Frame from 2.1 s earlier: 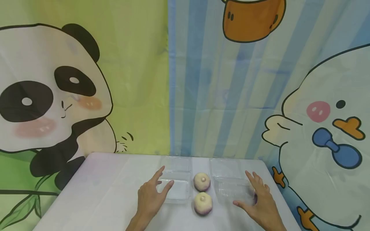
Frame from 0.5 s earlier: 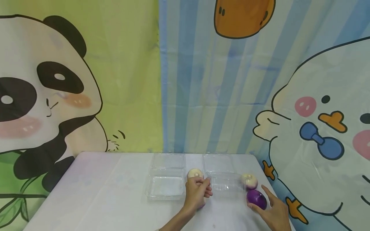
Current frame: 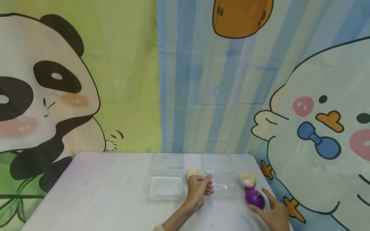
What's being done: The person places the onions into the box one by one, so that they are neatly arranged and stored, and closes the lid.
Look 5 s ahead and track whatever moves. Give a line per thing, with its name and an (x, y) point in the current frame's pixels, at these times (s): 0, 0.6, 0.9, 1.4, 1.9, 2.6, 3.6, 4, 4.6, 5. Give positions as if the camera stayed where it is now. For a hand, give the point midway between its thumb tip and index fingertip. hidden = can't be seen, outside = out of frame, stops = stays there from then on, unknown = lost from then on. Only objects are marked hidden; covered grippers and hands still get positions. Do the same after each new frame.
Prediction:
purple onion: (254, 199) (254, 199) (254, 199) (256, 199) (256, 199) (257, 199) (258, 201) (259, 201) (260, 202) (261, 203)
left hand: (210, 180) (211, 180) (212, 180) (212, 180) (213, 180) (213, 186) (214, 196) (214, 196) (213, 198) (213, 199)

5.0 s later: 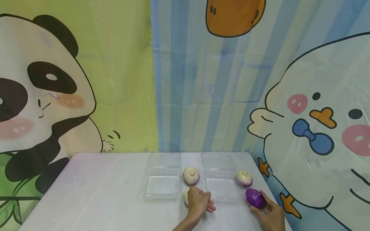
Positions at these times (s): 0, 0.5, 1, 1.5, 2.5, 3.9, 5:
purple onion: (255, 199) (256, 199) (257, 197) (257, 197) (257, 194) (249, 188) (244, 187)
right hand: (255, 201) (256, 200) (257, 199) (257, 198) (259, 195) (249, 189) (244, 188)

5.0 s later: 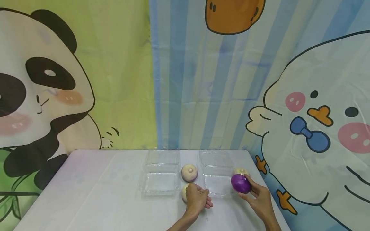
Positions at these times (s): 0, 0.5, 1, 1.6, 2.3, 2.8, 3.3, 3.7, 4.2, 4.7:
purple onion: (241, 184) (238, 183) (236, 182) (232, 181) (228, 180) (226, 180) (223, 181) (221, 180) (217, 182) (216, 182)
right hand: (241, 185) (239, 184) (237, 184) (232, 182) (228, 180) (225, 181) (223, 182) (220, 181) (217, 183) (214, 183)

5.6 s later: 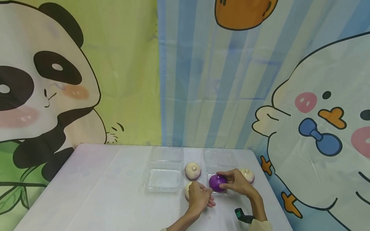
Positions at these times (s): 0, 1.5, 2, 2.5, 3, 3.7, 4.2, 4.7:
right hand: (216, 180) (221, 180) (226, 175) (236, 170) (244, 169) (249, 172) (248, 175) (247, 175)

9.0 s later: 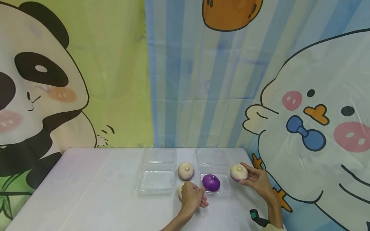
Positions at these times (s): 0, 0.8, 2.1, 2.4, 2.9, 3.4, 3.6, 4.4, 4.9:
white onion with purple base: (239, 173) (235, 174) (230, 176) (228, 177) (227, 178) (227, 178) (227, 178) (225, 181) (226, 182)
right hand: (240, 173) (235, 174) (229, 176) (228, 177) (226, 178) (226, 178) (225, 178) stops

